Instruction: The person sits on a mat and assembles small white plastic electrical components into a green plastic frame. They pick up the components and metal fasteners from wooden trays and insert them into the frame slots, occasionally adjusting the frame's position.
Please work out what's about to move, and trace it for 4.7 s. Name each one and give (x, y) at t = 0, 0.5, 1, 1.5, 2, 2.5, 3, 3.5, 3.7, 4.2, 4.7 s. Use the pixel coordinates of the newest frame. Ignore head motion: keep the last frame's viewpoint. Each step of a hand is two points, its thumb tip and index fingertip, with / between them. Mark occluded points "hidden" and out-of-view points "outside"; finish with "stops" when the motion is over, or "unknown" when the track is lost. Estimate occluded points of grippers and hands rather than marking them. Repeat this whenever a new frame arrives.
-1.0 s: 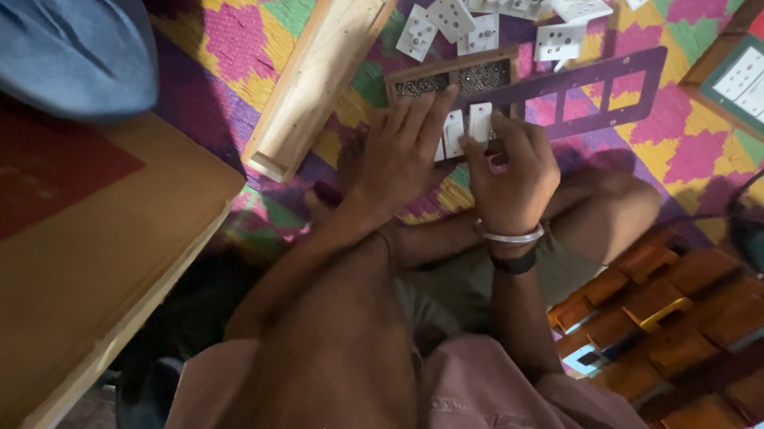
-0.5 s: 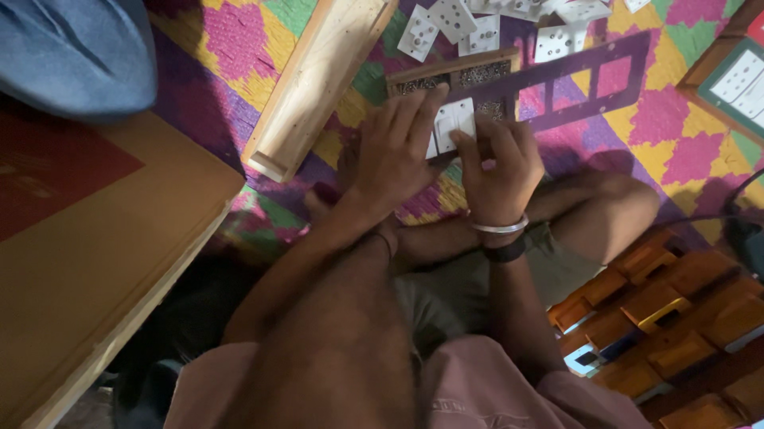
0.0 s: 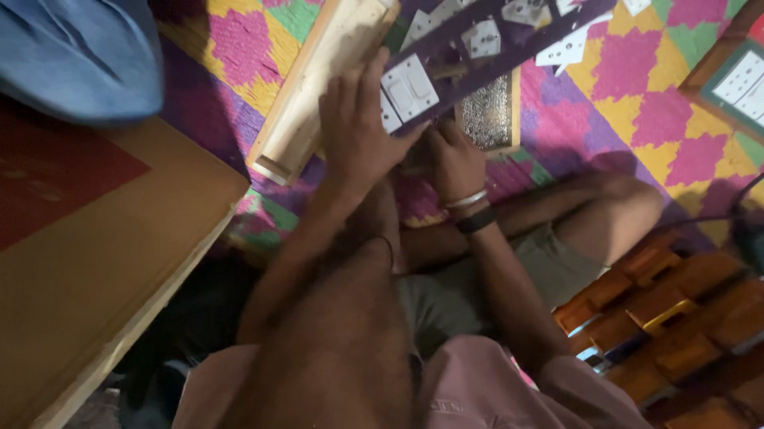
purple slotted switchboard frame: (483, 50) (484, 71) (487, 82) (493, 74) (480, 67) (453, 65) (493, 97) (518, 113) (515, 112) (520, 105) (504, 83)
white plastic switch module: (417, 81) (431, 98) (439, 108) (444, 106) (554, 150) (529, 138) (530, 142) (475, 150) (467, 131) (466, 126) (440, 108)
left hand: (426, 119)/(378, 49) (430, 125)/(399, 64) (420, 142)/(408, 75) (437, 135)/(411, 73) (425, 127)/(396, 69) (405, 130)/(375, 66) (434, 144)/(413, 85) (444, 169)/(440, 99) (443, 170)/(439, 96) (444, 167)/(435, 95) (443, 157)/(407, 78)
right hand: (428, 147)/(427, 130) (466, 139)/(463, 130) (460, 137)/(460, 128) (452, 130)/(466, 130) (455, 142)/(462, 139) (532, 149)/(546, 129) (513, 154)/(540, 145) (495, 157)/(477, 149) (484, 126)/(466, 102) (460, 141)/(474, 132) (531, 145)/(538, 135)

